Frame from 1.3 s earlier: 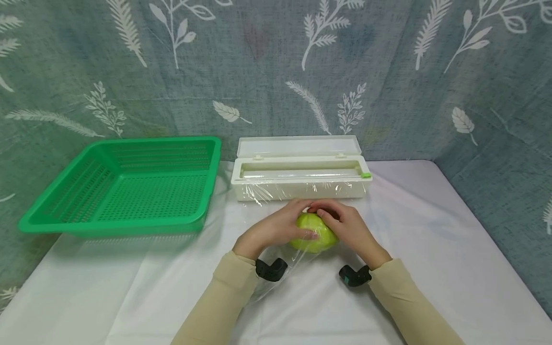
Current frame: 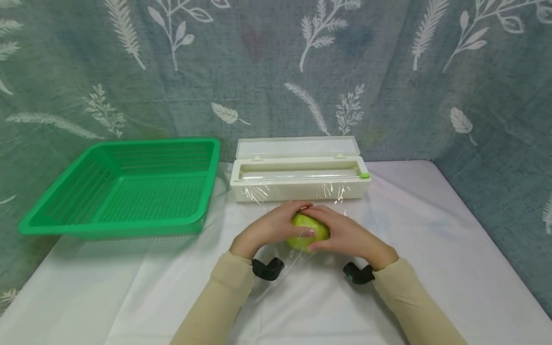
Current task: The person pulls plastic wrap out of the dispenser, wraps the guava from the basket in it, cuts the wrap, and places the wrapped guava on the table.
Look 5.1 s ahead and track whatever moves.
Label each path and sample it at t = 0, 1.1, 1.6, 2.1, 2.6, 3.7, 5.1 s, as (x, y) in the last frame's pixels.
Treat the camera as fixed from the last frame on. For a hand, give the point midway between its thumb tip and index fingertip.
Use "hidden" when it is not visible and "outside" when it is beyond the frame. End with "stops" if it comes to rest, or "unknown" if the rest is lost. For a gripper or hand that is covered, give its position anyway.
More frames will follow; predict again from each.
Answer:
clear plastic wrap sheet: (299, 215) (299, 221) (292, 221) (284, 225) (278, 226) (289, 213) (308, 213)
left hand: (302, 217) (279, 228) (264, 248) (250, 251) (243, 238) (269, 197) (303, 188)
right hand: (294, 229) (295, 224) (296, 219) (297, 218) (296, 219) (293, 222) (295, 226)

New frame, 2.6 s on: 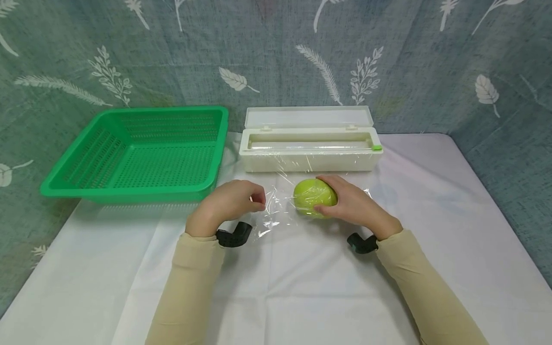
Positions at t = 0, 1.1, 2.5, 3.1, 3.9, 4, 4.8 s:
clear plastic wrap sheet: (286, 199) (298, 186) (317, 187) stops
left hand: (252, 209) (279, 170) (313, 162) (317, 164) (313, 167) (313, 168) (317, 170)

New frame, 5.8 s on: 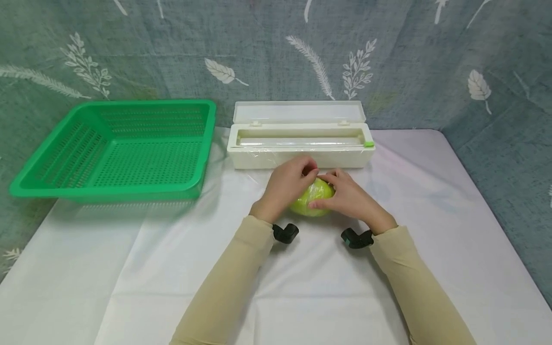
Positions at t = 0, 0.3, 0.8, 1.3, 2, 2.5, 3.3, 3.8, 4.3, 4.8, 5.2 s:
green guava: (311, 196) (312, 195) (319, 192) (320, 188) (319, 188) (320, 189) stops
clear plastic wrap sheet: (312, 187) (313, 179) (318, 172) (316, 170) (315, 173) (317, 173) stops
small green cutter slider: (369, 144) (369, 144) (369, 144) (369, 144) (369, 144) (369, 144) (368, 144) (368, 144) (363, 144) (359, 144) (358, 144)
left hand: (306, 172) (309, 182) (310, 192) (308, 186) (307, 188) (307, 188) (309, 186) stops
right hand: (301, 191) (303, 188) (306, 180) (311, 173) (357, 137) (352, 145) stops

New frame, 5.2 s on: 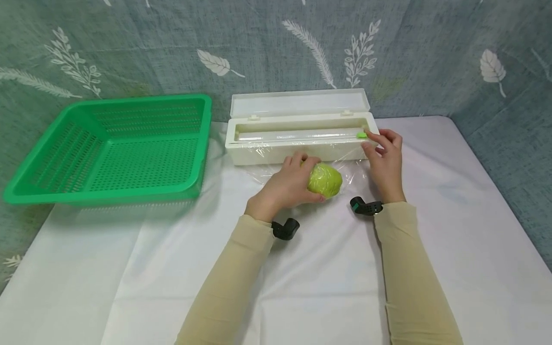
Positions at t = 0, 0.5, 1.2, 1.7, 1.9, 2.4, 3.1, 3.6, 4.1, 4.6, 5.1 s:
small green cutter slider: (362, 135) (357, 135) (355, 135) (353, 136) (352, 135) (349, 136) (349, 137) (347, 136) (345, 137) stops
right hand: (354, 137) (351, 137) (349, 133) (337, 136) (336, 138) stops

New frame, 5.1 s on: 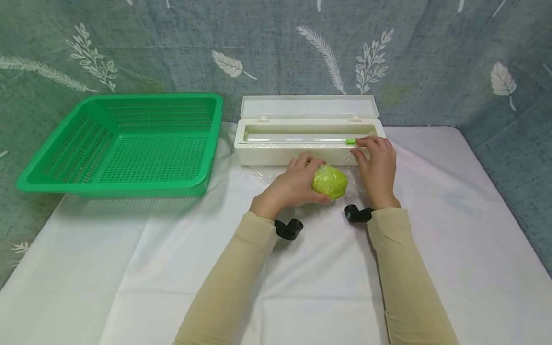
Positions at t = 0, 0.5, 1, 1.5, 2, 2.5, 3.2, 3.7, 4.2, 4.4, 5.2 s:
clear plastic wrap sheet: (327, 166) (326, 166) (327, 165) (326, 166) (322, 170) (321, 169) (323, 168) (323, 167) (321, 166) (321, 166) (304, 167)
small green cutter slider: (350, 141) (347, 141) (344, 141) (339, 141) (329, 141) stops
left hand: (317, 181) (317, 181) (318, 181) (317, 180) (317, 180) (318, 181) (320, 178) (319, 178) (317, 173) (318, 169) (313, 161)
right hand: (343, 145) (341, 145) (339, 145) (330, 146) (318, 152) (318, 151) (318, 149) (321, 148) (317, 162) (315, 170) (311, 170)

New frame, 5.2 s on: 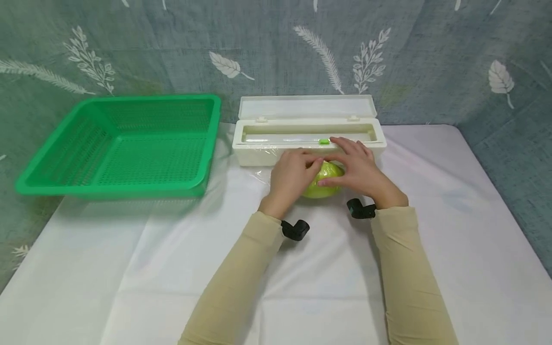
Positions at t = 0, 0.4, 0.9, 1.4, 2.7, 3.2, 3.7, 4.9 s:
clear plastic wrap sheet: (302, 168) (293, 166) (278, 168) (277, 168) (271, 167) (271, 167) stops
small green cutter slider: (324, 142) (325, 142) (325, 141) (323, 140) hidden (312, 143) (309, 142) hidden
left hand: (311, 161) (312, 160) (317, 144) (321, 146) (313, 147) (313, 149) (309, 146) (306, 146)

